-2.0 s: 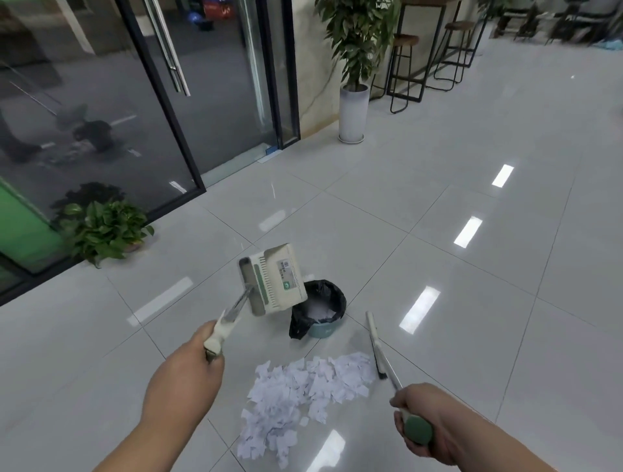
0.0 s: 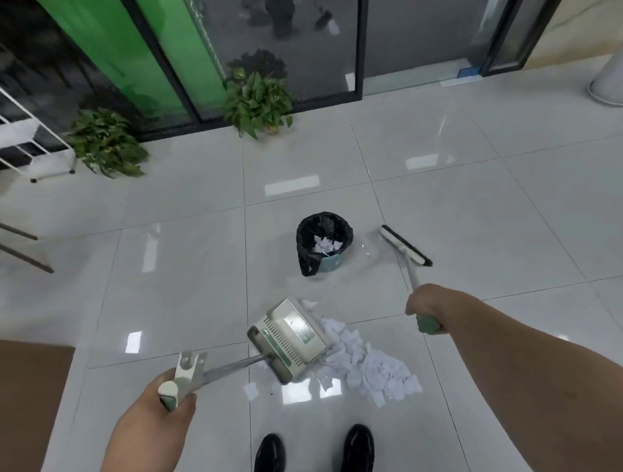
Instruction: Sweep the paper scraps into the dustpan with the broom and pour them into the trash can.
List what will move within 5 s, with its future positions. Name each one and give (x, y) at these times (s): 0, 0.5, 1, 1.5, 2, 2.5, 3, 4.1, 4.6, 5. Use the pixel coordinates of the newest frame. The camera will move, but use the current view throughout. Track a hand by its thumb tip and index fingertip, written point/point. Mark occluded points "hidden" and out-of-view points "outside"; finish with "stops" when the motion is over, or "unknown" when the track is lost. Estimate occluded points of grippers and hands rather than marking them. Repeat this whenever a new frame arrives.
long-handled cream dustpan: (287, 340) (215, 403) outside outside outside outside outside outside (200, 370) (262, 275)
broom with green-tipped handle: (411, 270) (354, 364) (266, 404) (234, 441) outside outside outside outside (330, 447) (392, 407)
pile of white paper scraps: (365, 362) (365, 362) (365, 362) (250, 412) (234, 442) (231, 447) (227, 471) (347, 380) stops
left hand: (191, 398)/(188, 370) (108, 465)/(118, 432) outside outside outside/(101, 460) (93, 460)/(103, 447) (96, 459)/(106, 449) outside (75, 414)/(78, 399) (204, 308)/(210, 273)
right hand: (410, 308)/(409, 302) (394, 451)/(391, 432) outside outside outside outside outside outside (375, 422)/(374, 421) (426, 404)/(421, 396)

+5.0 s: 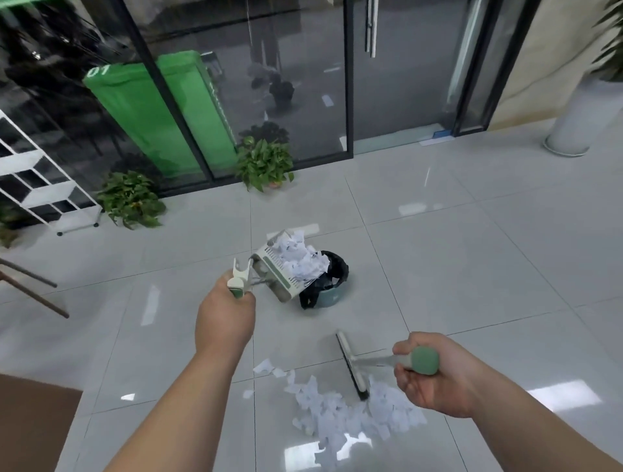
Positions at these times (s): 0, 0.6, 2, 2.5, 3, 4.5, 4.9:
long-handled cream dustpan: (280, 272) (284, 252) (281, 239) (269, 240) (246, 297) (261, 377) (241, 410)
broom with green-tipped handle: (375, 361) (388, 335) (383, 346) (384, 346) (386, 316) (390, 358) (348, 361)
left hand: (241, 294)/(244, 271) (281, 306)/(290, 281) (261, 342)/(289, 309) (253, 349)/(275, 307) (232, 360)/(237, 323) (208, 405)/(214, 389) (169, 437)/(171, 437)
right hand: (397, 354)/(395, 353) (403, 300)/(401, 303) (413, 315)/(411, 315) (393, 322)/(401, 329) (395, 369)/(398, 359) (452, 412)/(442, 412) (414, 411)/(397, 401)

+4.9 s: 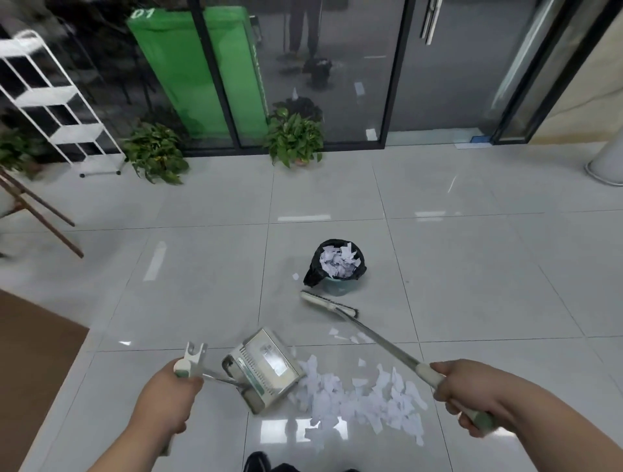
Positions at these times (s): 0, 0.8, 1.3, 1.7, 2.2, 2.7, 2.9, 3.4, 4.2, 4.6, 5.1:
long-handled cream dustpan: (263, 370) (149, 373) (145, 443) outside outside outside outside outside outside outside outside
broom with green-tipped handle: (380, 341) (261, 318) (259, 389) (322, 412) (334, 450) (374, 439) (368, 394) (389, 430) outside outside outside
pile of white paper scraps: (355, 399) (355, 399) (355, 399) (355, 399) (355, 399) (355, 399) (355, 399) (355, 399) (355, 399) outside outside
left hand: (191, 381)/(193, 382) (72, 410)/(72, 407) outside outside outside outside outside outside outside outside outside
right hand: (447, 401)/(427, 389) (275, 362)/(276, 358) (333, 404)/(317, 391) (408, 406)/(397, 405) outside/(411, 466) (477, 442)/(468, 434) (448, 421)/(437, 406) outside outside outside outside

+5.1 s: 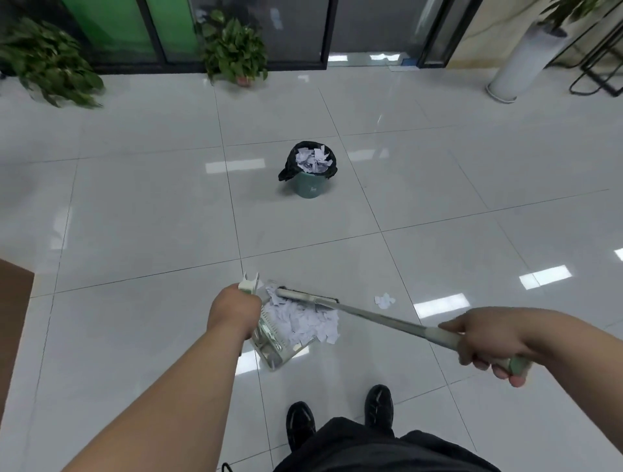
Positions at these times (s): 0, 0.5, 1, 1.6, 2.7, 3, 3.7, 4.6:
long-handled cream dustpan: (276, 336) (258, 336) (246, 342) (253, 339) (403, 148) (418, 98) (402, 58) (384, 76)
broom with green-tipped handle: (380, 318) (347, 275) (333, 313) (355, 302) (480, 162) (479, 146) (460, 117) (436, 118)
pile of white paper scraps: (302, 319) (285, 313) (273, 321) (296, 328) (347, 185) (353, 149) (347, 120) (338, 137)
left hand: (249, 304)/(255, 300) (214, 339)/(220, 332) (196, 328)/(202, 321) (209, 341)/(213, 334) (354, 134)/(358, 129) (373, 79)/(376, 74) (385, 50)/(387, 48) (394, 126)/(395, 103)
right hand: (470, 358)/(438, 341) (406, 314)/(389, 308) (417, 338)/(383, 324) (435, 322)/(413, 304) (464, 117)/(462, 125) (467, 116)/(471, 121) (447, 89)/(458, 89) (437, 68)/(439, 74)

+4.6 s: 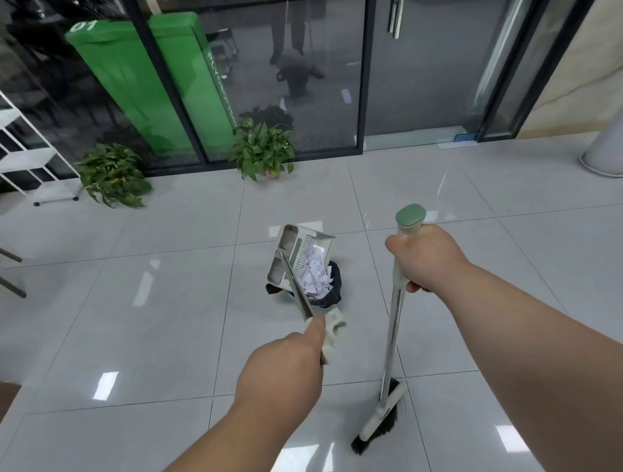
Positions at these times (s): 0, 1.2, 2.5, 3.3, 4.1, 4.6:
long-handled cream dustpan: (298, 259) (306, 256) outside outside (366, 355) (373, 470)
broom with green-tipped handle: (392, 336) (423, 369) outside (405, 430) (392, 239) (458, 322)
left hand: (305, 351)/(319, 302) (263, 376)/(296, 343) outside outside (310, 432)/(316, 434) outside
right hand: (395, 243)/(401, 253) (431, 281)/(437, 290) (438, 359)/(414, 402) outside (426, 269)/(417, 267) (533, 370)/(515, 370)

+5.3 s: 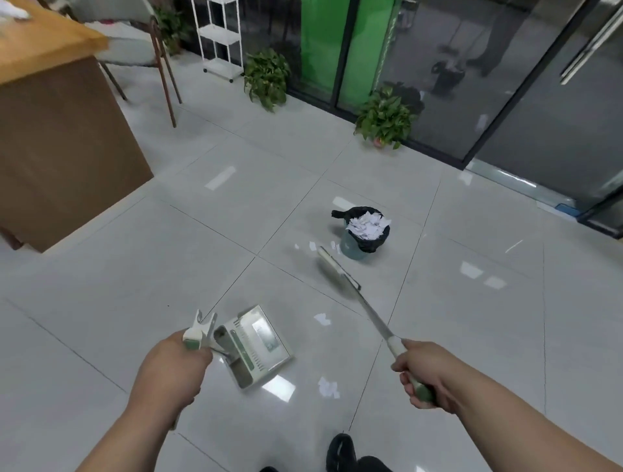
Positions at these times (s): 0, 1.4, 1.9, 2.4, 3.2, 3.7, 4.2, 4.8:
long-handled cream dustpan: (253, 346) (156, 306) (110, 326) (59, 358) (85, 349) (106, 362) (139, 401) outside
broom with green-tipped handle: (371, 311) (298, 310) (281, 306) (228, 348) (151, 387) (168, 399) outside outside
left hand: (197, 357)/(204, 357) (85, 288)/(85, 288) (28, 309)/(30, 309) (9, 324)/(13, 324) (70, 318)/(72, 319) (93, 325)/(93, 326) (125, 360)/(127, 361) (171, 419)/(174, 421)
right hand: (403, 368)/(399, 341) (345, 339)/(347, 341) (277, 355)/(278, 360) (252, 413)/(264, 403) outside/(144, 471) outside outside outside

